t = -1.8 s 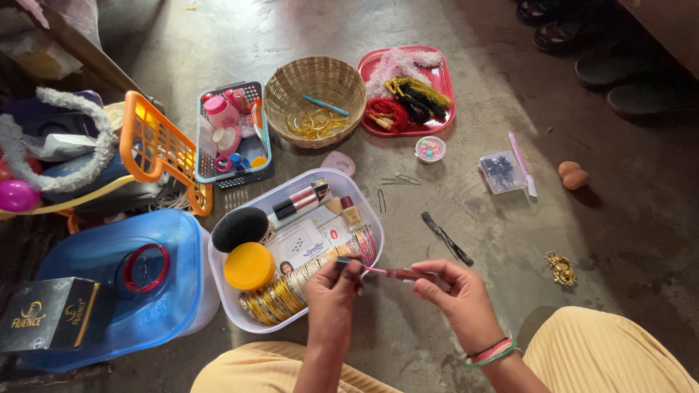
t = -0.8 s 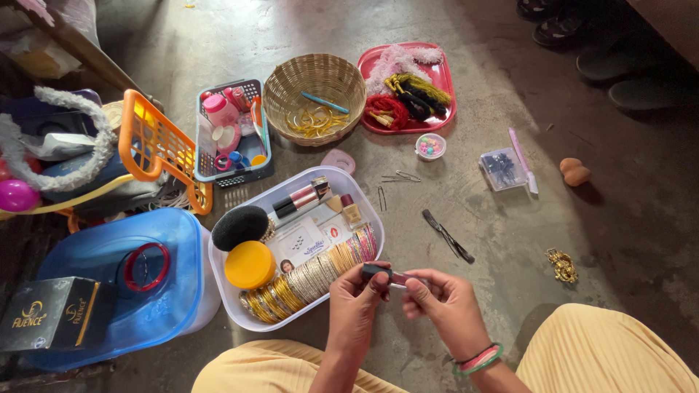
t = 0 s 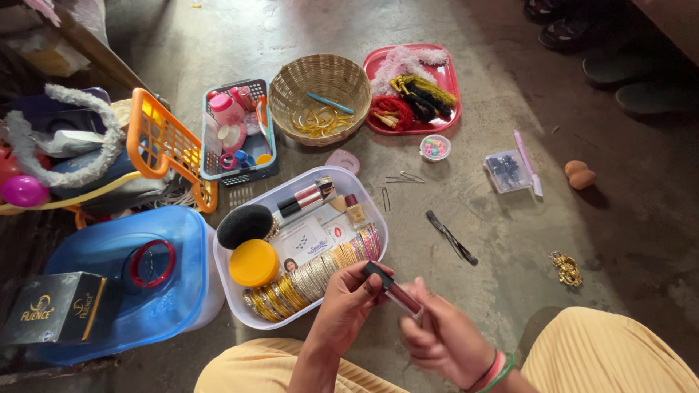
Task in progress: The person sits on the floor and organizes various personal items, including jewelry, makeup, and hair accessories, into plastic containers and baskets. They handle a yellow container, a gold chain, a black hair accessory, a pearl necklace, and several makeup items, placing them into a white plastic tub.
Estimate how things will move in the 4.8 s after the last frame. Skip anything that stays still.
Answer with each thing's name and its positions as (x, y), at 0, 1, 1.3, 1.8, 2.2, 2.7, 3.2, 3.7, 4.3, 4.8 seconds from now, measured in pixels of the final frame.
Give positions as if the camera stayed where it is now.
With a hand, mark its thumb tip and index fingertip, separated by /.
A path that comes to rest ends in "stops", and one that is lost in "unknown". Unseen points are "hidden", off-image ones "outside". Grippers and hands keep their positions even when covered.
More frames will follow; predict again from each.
maroon lip gloss with black cap: (395, 291) (391, 282) (389, 285) (306, 218) (313, 207) (313, 211) stops
bunch of black hair clips and pins: (459, 247) (459, 247) (459, 247) (459, 247) (459, 247) (459, 247) (438, 228) (461, 245) (460, 245) (446, 240)
left hand: (375, 278)/(388, 274) (378, 277)/(391, 276) (378, 273)/(389, 274) (304, 222)/(297, 217) (306, 218)/(308, 216) (299, 222)/(301, 220) (345, 239)/(340, 239) (374, 245)/(368, 244) (421, 267)/(416, 263) (435, 277)/(432, 271)
right hand: (415, 291)/(387, 311) (412, 285)/(401, 301) (404, 283)/(395, 307) (404, 338)/(414, 278) (403, 343)/(412, 279) (404, 343)/(413, 277) (433, 260)/(432, 255) (469, 248)/(474, 245) (472, 240)/(472, 244) (451, 241)/(453, 237)

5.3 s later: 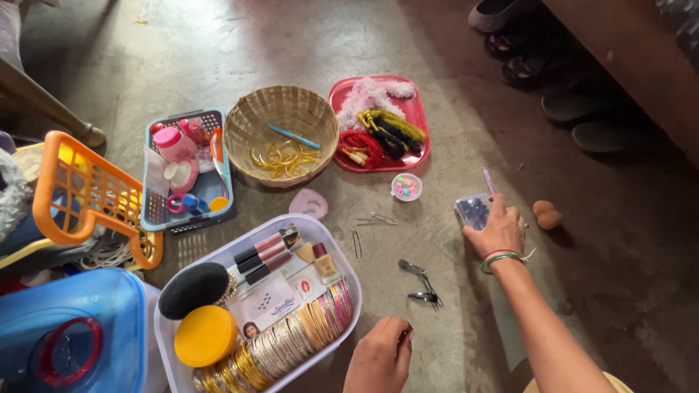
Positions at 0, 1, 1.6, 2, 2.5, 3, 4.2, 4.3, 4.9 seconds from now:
small clear box of hairpins: (474, 212) outside (403, 389) outside (403, 389) (397, 387) (385, 387) (388, 387) outside
clear square box lid: (474, 210) outside outside outside stops
bunch of black hair clips and pins: (426, 294) (426, 294) (426, 294) (426, 294) (426, 294) (426, 294) (422, 292) (420, 287) (413, 288)
left hand: (407, 339)/(405, 332) (369, 330)/(401, 313) (360, 325)/(396, 306) (363, 326)/(398, 308) (363, 328)/(398, 312) (357, 324)/(395, 313) (358, 332)/(359, 323) (359, 331)/(359, 322) (360, 353)/(358, 334)
right hand: (465, 229)/(492, 196) (386, 377)/(417, 332) (431, 341)/(435, 315) (396, 362)/(417, 328) (409, 352)/(418, 342) (417, 346)/(415, 334) (432, 283)/(435, 279) (426, 279)/(434, 278) (420, 275)/(423, 268)

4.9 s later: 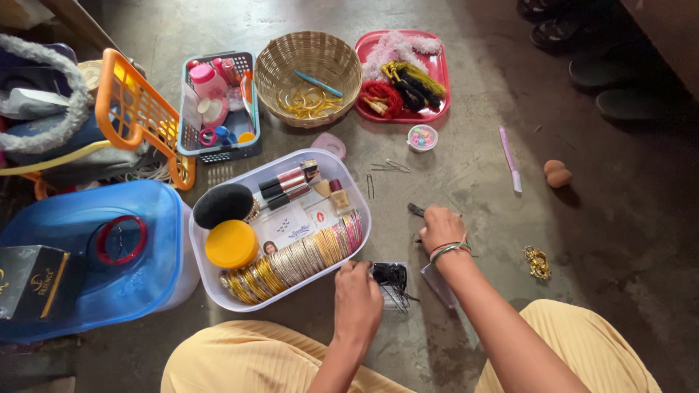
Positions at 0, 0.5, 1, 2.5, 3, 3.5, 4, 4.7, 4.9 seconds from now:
bunch of black hair clips and pins: (421, 236) (439, 240) (412, 256) (371, 273) (376, 270) (382, 266) (375, 269) (364, 271) (368, 273)
left hand: (369, 280)/(367, 265) (373, 272)/(374, 267) (402, 261)/(409, 258) (373, 278)/(372, 277) (356, 287)/(349, 285) (389, 278)/(394, 275) (373, 282)/(374, 283) (365, 285)/(363, 282) (366, 285)/(362, 281)
right hand: (428, 227)/(432, 221) (440, 231)/(443, 231) (419, 248)/(416, 244) (431, 246)/(429, 251) (397, 283)/(401, 277) (404, 259)/(394, 266) (415, 298)/(417, 290) (405, 279)/(405, 273) (410, 280)/(406, 275)

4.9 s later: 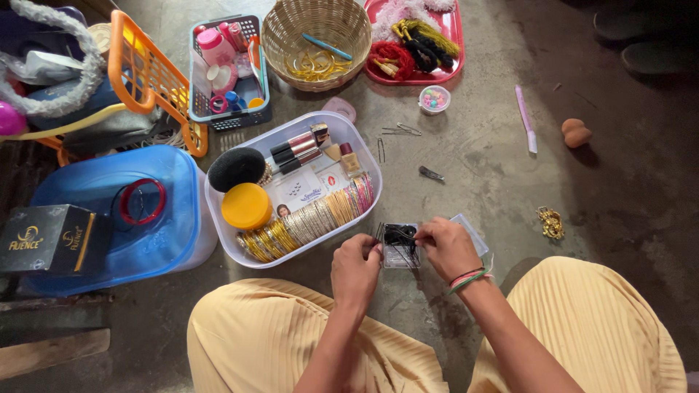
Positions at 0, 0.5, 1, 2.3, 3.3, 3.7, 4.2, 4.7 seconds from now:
bunch of black hair clips and pins: (379, 233) (378, 239) (378, 238) (354, 256) (356, 256) (356, 255) (354, 246) hidden
few thin black hairpins: hidden (412, 238) (438, 219) (431, 215) stops
few thin black hairpins: hidden hidden hidden (404, 256) (404, 255) (404, 254) (434, 235) hidden
left hand: (377, 245)/(374, 241) (380, 241)/(378, 241) (380, 251)/(378, 250) (346, 261)/(340, 259) (349, 261)/(339, 256) (349, 260)/(340, 255) (390, 257)/(395, 252) (397, 249)/(391, 247)
right hand: (421, 241)/(418, 236) (417, 240)/(417, 234) (437, 235)/(442, 230) (411, 267)/(417, 254) (406, 259)/(415, 253) (419, 257)/(421, 252) (446, 245)/(445, 243) (432, 247)/(431, 249)

